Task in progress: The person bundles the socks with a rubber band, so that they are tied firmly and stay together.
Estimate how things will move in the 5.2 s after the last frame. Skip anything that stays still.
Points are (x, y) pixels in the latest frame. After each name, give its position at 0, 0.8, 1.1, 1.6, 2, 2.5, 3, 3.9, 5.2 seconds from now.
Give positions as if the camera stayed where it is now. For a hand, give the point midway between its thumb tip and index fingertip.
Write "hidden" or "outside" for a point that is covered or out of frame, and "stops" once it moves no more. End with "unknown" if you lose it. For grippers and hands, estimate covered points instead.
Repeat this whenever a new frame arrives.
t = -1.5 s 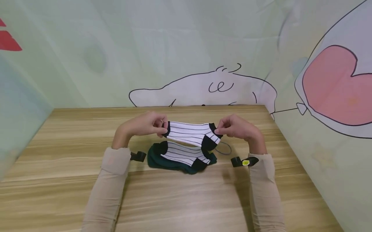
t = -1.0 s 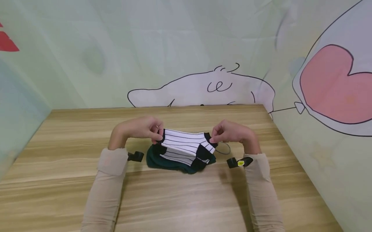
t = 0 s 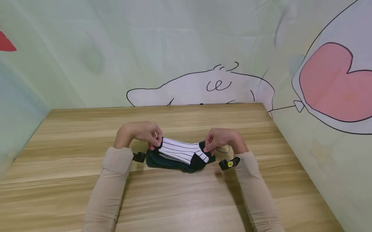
left hand: (153, 144) (152, 146) (152, 146) (154, 144) (155, 142) (158, 141) (161, 142) (173, 143) (185, 149)
right hand: (200, 150) (201, 151) (200, 151) (201, 149) (200, 149) (202, 148) (204, 146) (209, 142) (214, 139)

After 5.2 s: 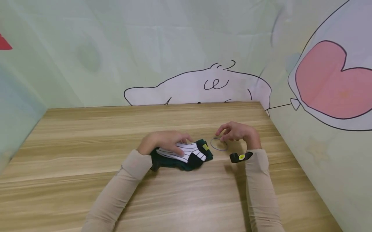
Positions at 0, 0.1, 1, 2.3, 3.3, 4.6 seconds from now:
white striped sock with black heel and toe: (184, 153) (184, 153) (184, 155) (180, 161) (176, 155) (171, 139)
stack of dark green and striped socks: (174, 163) (174, 163) (175, 166) (175, 170) (178, 165) (175, 148)
blue rubber band: (219, 144) (219, 144) (219, 144) (218, 144) (215, 134) (213, 124)
left hand: (182, 147) (183, 147) (184, 149) (188, 149) (185, 138) (177, 118)
right hand: (211, 138) (211, 138) (208, 139) (209, 138) (209, 129) (206, 116)

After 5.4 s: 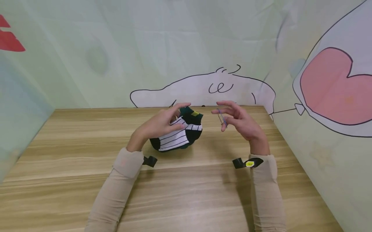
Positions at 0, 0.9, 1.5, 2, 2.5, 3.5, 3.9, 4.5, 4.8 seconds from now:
blue rubber band: (222, 119) (225, 115) (225, 115) (222, 113) (220, 112) (208, 116) (205, 117) (204, 119) (202, 119)
left hand: (181, 116) (180, 116) (180, 113) (178, 109) (177, 109) (177, 108) (179, 110) (182, 111) (183, 111)
right hand: (212, 111) (215, 113) (216, 118) (209, 111) (206, 108) (196, 112) (193, 114) (191, 116) (189, 117)

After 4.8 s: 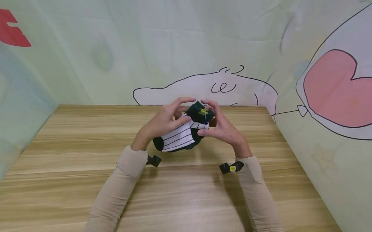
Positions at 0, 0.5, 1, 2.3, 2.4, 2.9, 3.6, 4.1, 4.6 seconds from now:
stack of dark green and striped socks: (187, 146) (185, 149) (184, 152) (181, 154) (181, 154) (180, 153) (182, 147) (186, 146) (188, 146)
blue rubber band: (205, 119) (202, 120) (199, 121) (190, 124) (189, 124) (190, 126) (191, 123) (195, 121) (198, 123)
left hand: (186, 110) (187, 111) (189, 114) (190, 116) (190, 116) (189, 113) (182, 112) (183, 113) (184, 118)
right hand: (193, 116) (190, 119) (188, 121) (182, 124) (182, 124) (184, 123) (191, 117) (195, 115) (196, 115)

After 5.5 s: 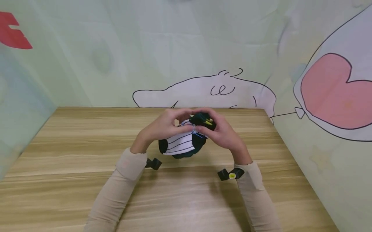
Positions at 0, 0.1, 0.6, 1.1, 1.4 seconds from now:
white striped sock with black heel and toe: (183, 140) (183, 141) (180, 136) (180, 129) (182, 127)
stack of dark green and striped socks: (186, 153) (187, 153) (185, 147) (186, 139) (189, 137)
blue rubber band: (197, 133) (197, 133) (195, 129) (196, 122) (196, 119)
left hand: (188, 122) (188, 124) (181, 118) (176, 110) (175, 107)
right hand: (188, 120) (188, 119) (197, 110) (201, 108) (202, 114)

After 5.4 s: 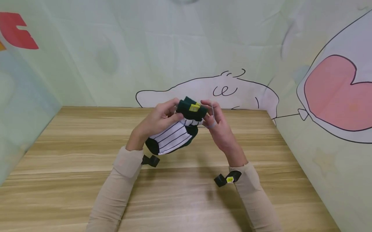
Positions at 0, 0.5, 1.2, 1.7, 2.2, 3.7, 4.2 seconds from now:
white striped sock with black heel and toe: (176, 135) (175, 138) (174, 143) (173, 143) (172, 143) (176, 133) (176, 135)
stack of dark green and striped socks: (185, 142) (183, 146) (180, 153) (177, 155) (175, 155) (174, 148) (175, 150)
blue rubber band: (212, 116) (205, 117) (199, 119) (193, 125) (190, 128) stops
left hand: (178, 113) (181, 114) (187, 117) (187, 121) (187, 123) (180, 119) (180, 120)
right hand: (199, 109) (192, 114) (184, 120) (179, 125) (177, 129) (189, 120) (189, 119)

